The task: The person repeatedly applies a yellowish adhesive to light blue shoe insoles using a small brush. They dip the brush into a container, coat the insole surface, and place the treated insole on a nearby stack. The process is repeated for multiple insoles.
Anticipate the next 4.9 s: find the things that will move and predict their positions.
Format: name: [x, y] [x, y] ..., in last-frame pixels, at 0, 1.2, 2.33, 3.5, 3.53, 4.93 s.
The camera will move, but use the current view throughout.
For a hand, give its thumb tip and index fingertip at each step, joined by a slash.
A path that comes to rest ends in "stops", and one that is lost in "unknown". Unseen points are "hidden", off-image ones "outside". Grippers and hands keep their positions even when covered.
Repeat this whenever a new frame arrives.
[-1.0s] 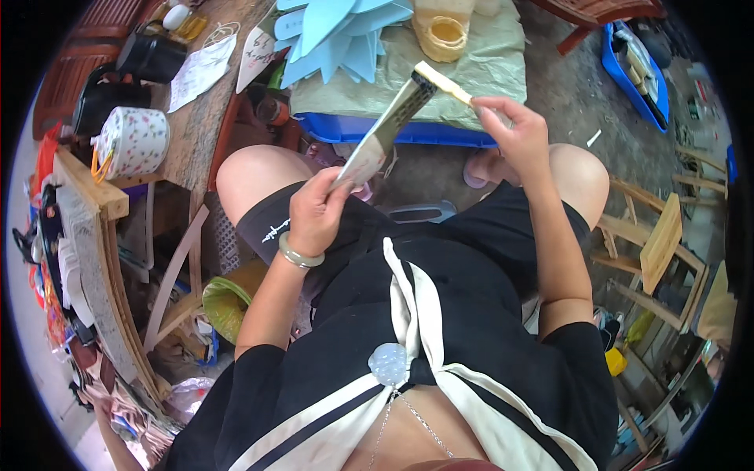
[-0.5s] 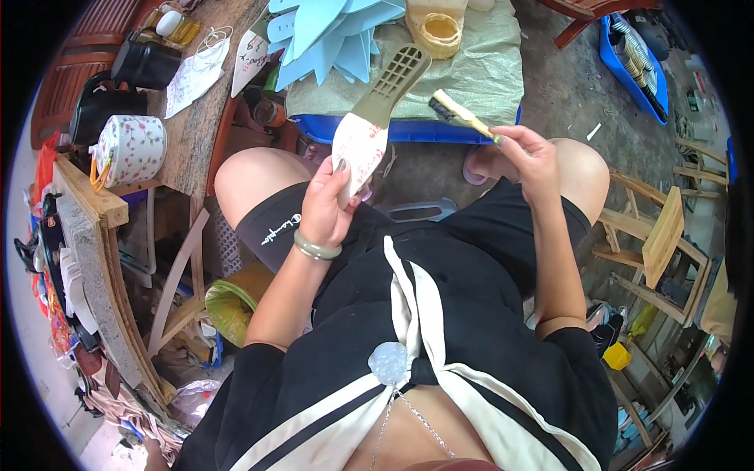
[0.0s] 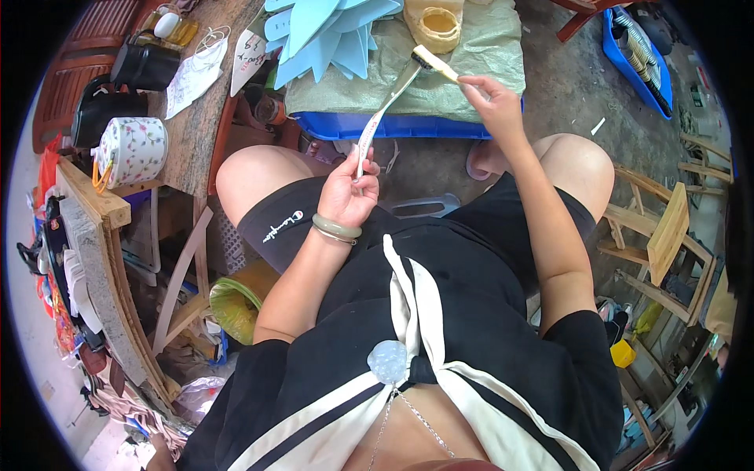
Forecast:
light blue shoe insole: [377, 115] [338, 104] [387, 136] [394, 136] [394, 135] [322, 29]
small glue brush: [445, 69] [456, 23] [475, 67] [462, 71] [464, 69] [480, 118]
left hand: [351, 145]/[368, 143] [316, 168]/[322, 167] [346, 187]/[355, 186] [357, 182]/[366, 181] [356, 182]/[365, 182] [311, 101]/[316, 102]
right hand: [465, 89]/[461, 81] [470, 26]/[470, 23] [515, 93]/[507, 84] [497, 96]/[490, 86] [500, 94]/[492, 84] [519, 157]/[510, 141]

